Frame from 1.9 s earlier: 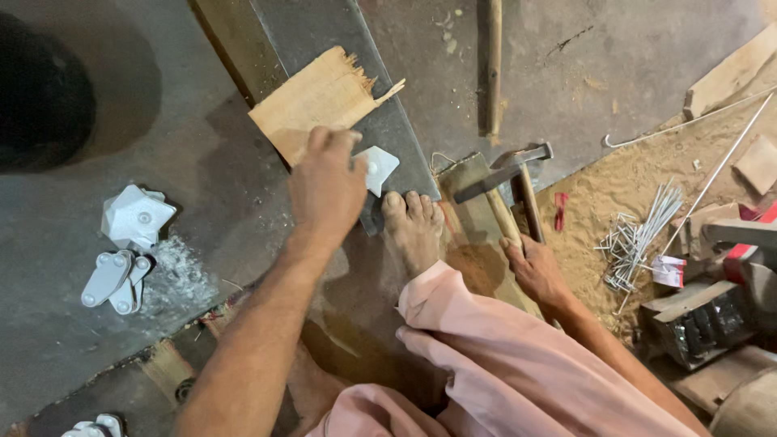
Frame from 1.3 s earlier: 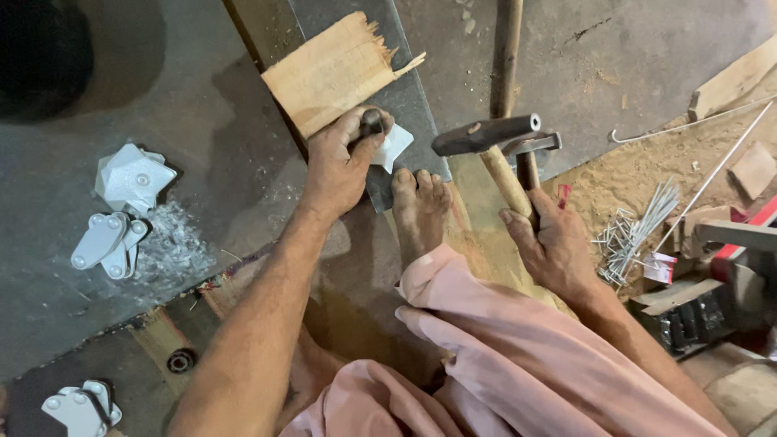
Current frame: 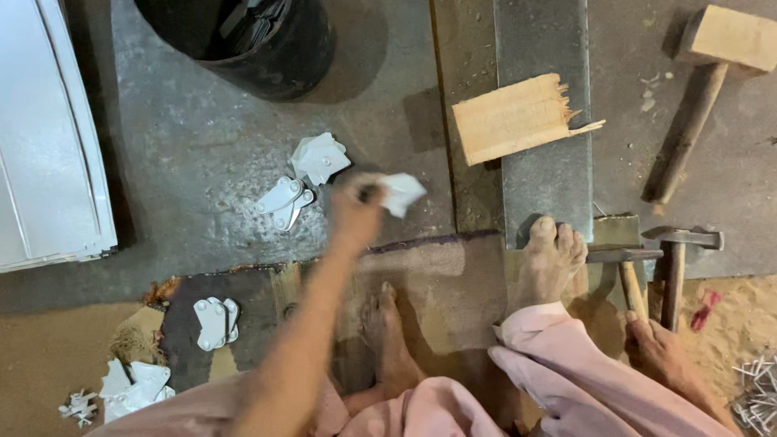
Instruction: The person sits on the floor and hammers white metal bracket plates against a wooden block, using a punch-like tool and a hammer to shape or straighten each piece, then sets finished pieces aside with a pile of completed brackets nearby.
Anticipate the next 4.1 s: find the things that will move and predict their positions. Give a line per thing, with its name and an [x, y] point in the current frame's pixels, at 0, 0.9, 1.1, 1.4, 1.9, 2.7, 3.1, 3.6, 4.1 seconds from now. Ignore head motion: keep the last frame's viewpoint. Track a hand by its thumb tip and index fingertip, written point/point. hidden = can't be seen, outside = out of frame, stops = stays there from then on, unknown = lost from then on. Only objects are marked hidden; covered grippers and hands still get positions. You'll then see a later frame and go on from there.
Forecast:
wooden-handled hammer: [628, 277] [628, 274] [629, 274] [629, 279] [646, 353] [638, 276] [637, 272] outside [663, 258]
dark steel punch: [365, 193] [255, 203] [257, 202] [359, 194] [507, 204] [504, 155] [579, 199] [587, 210] [496, 193]
white diamond-shaped plate: [399, 193] [322, 153] stops
white oval riveted plate: [279, 197] [269, 199] [280, 202] [400, 196] [578, 211] [609, 215] stops
left hand: [387, 186]/[385, 176] [280, 204]/[271, 184] [282, 208]/[267, 195] [382, 210]/[371, 197] [525, 211]/[524, 196] [531, 164]/[529, 159] [576, 213]/[587, 195] [577, 219]/[591, 203] [505, 200]/[514, 187]
right hand: [625, 308]/[627, 341] [630, 310]/[637, 340] [627, 311]/[639, 336] [622, 253]/[628, 230] [571, 208]/[570, 198] [630, 241]/[653, 248] [625, 316]/[641, 324] [707, 324]/[714, 333] [649, 304]/[664, 312]

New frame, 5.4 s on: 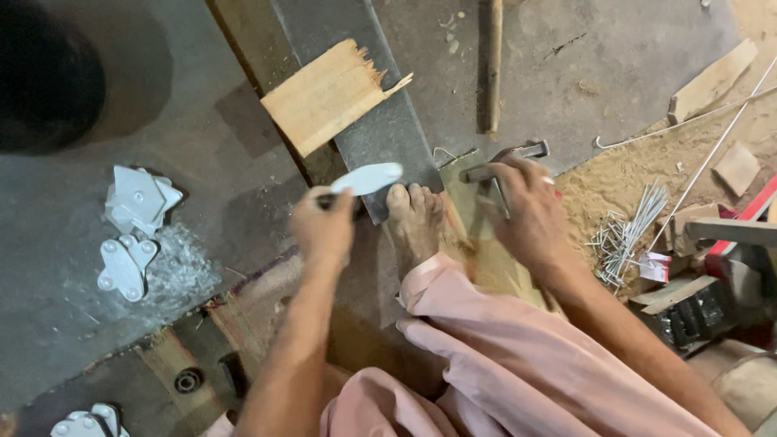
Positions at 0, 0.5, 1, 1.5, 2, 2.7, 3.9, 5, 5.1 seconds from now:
dark steel punch: [325, 202] [296, 218] [311, 223] [316, 224] [324, 222] [318, 219] [250, 228] [46, 422] [74, 363]
white oval riveted plate: [367, 180] [344, 217] [360, 228] [370, 235] [378, 233] [368, 243] [294, 210] [234, 224] [234, 224]
left hand: [348, 190]/[340, 193] [338, 205]/[339, 197] [353, 214]/[354, 209] [362, 219]/[362, 210] [369, 222]/[366, 212] [351, 226]/[357, 227] [274, 214]/[270, 207] [73, 394]/[57, 388] [92, 347]/[75, 340]
right hand: [481, 204]/[486, 169] [366, 245]/[357, 212] [383, 256]/[374, 235] [390, 260]/[383, 239] [400, 260]/[392, 238] [408, 247]/[377, 234] [373, 242]/[374, 199] [387, 252]/[387, 252] [385, 256]/[390, 260]

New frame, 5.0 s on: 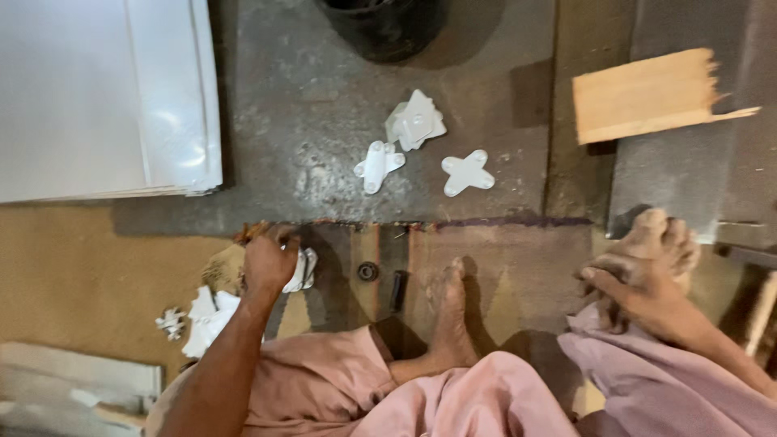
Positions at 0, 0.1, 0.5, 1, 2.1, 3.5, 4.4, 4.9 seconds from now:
wooden-handled hammer: [762, 303] [762, 303] [762, 303] [762, 303] [762, 303] outside outside outside
dark steel punch: [282, 240] [313, 213] [362, 154] [357, 155] [588, 204] [700, 197] [634, 158] [618, 198]
white oval riveted plate: [375, 168] [375, 168] [378, 165] [372, 171] [666, 212] [705, 214] stops
left hand: [302, 233]/[295, 223] [328, 209]/[321, 198] [380, 152]/[369, 147] [381, 163]/[366, 155] [617, 215]/[596, 196] [694, 209]/[708, 192] [653, 173]/[664, 155] [625, 211]/[634, 196]
right hand: [591, 272]/[587, 272] [589, 274]/[586, 281] [595, 273]/[584, 285] [597, 266]/[590, 281] [676, 210]/[679, 202] outside outside outside

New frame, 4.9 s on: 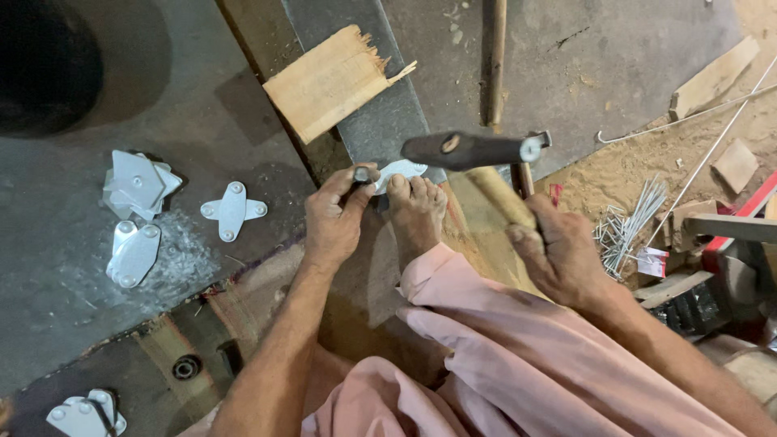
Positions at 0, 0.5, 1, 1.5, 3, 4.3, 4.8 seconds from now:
wooden-handled hammer: [486, 176] [441, 176] [491, 188] stops
dark steel punch: [361, 177] [365, 183] [316, 198] [301, 210] [321, 216] [34, 364] [27, 408]
white oval riveted plate: [398, 174] [398, 174] [360, 173] [353, 208] [366, 246] [232, 209] [232, 209]
left hand: [372, 186]/[372, 170] [368, 190]/[368, 174] [340, 179]/[334, 183] [350, 204]/[348, 194] [354, 220]/[370, 215] [68, 346]/[48, 350] [61, 378]/[38, 383]
right hand: [515, 226]/[525, 227] [493, 223]/[506, 229] [479, 198]/[480, 168] [378, 243]/[372, 217] [415, 254]/[389, 235] [403, 239]/[395, 238] [401, 235]/[395, 238]

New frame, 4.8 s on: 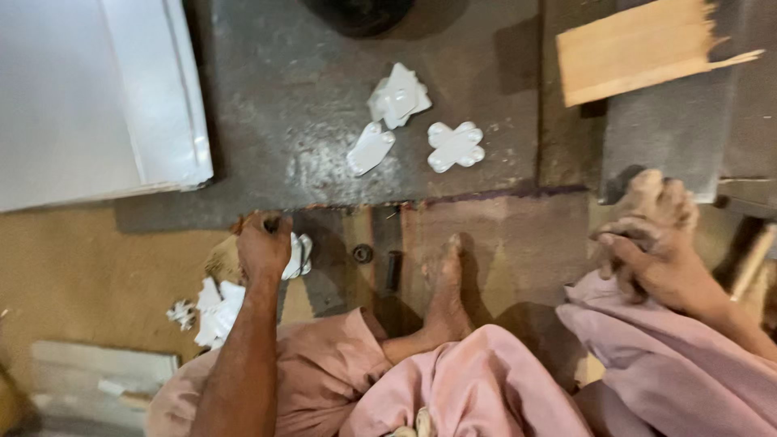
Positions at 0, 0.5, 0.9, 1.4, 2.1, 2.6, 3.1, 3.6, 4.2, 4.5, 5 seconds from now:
wooden-handled hammer: [759, 249] [759, 249] [759, 249] [759, 249] [759, 249] [759, 249] [759, 249] outside outside outside [706, 186]
dark steel punch: [271, 223] [315, 182] [351, 149] [360, 162] [592, 146] [602, 107] [700, 144] [721, 158] [617, 124] [622, 148] [613, 152]
white oval riveted plate: [373, 151] [377, 144] [368, 152] [364, 151] [637, 158] [630, 169] [644, 172] stops
left hand: [293, 216]/[280, 211] [375, 156]/[358, 128] [371, 160]/[354, 143] [381, 165]/[369, 159] [621, 159]/[614, 145] [638, 113]/[635, 119] [697, 161]/[717, 141] [711, 167]/[735, 150] [628, 140]/[641, 124] [624, 159]/[632, 144] [614, 163]/[621, 146]
right hand: [611, 239]/[597, 240] [615, 246]/[597, 246] [611, 244]/[595, 245] [604, 244]/[591, 243] [698, 160]/[694, 155] [691, 168]/[702, 161] [726, 264]/[764, 279] outside outside outside [715, 248]/[751, 255]

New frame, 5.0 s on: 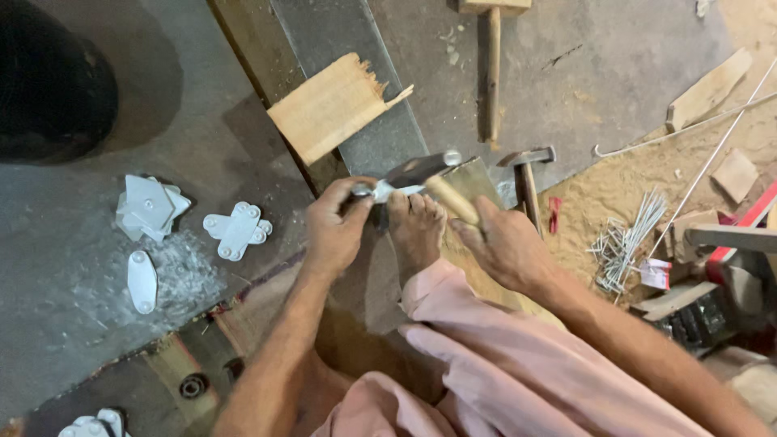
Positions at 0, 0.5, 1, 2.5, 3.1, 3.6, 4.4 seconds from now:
wooden-handled hammer: [437, 186] [504, 218] [505, 218] [505, 219] [512, 189] [479, 191] [688, 195]
dark steel punch: [361, 191] [332, 215] [188, 235] [355, 148] [415, 175] [411, 178] [356, 167]
white oval riveted plate: [391, 189] [372, 189] [233, 233] stops
left hand: [365, 199]/[364, 184] [354, 200]/[345, 200] [204, 234]/[189, 222] [384, 138]/[378, 152] [414, 187]/[420, 166] [410, 187]/[417, 169] [362, 177]/[364, 160]
right hand: [461, 229]/[483, 223] [501, 238]/[505, 259] [501, 236]/[505, 259] [497, 235]/[506, 259] [514, 225]/[524, 231] [494, 234]/[507, 225] [633, 266]/[578, 247]

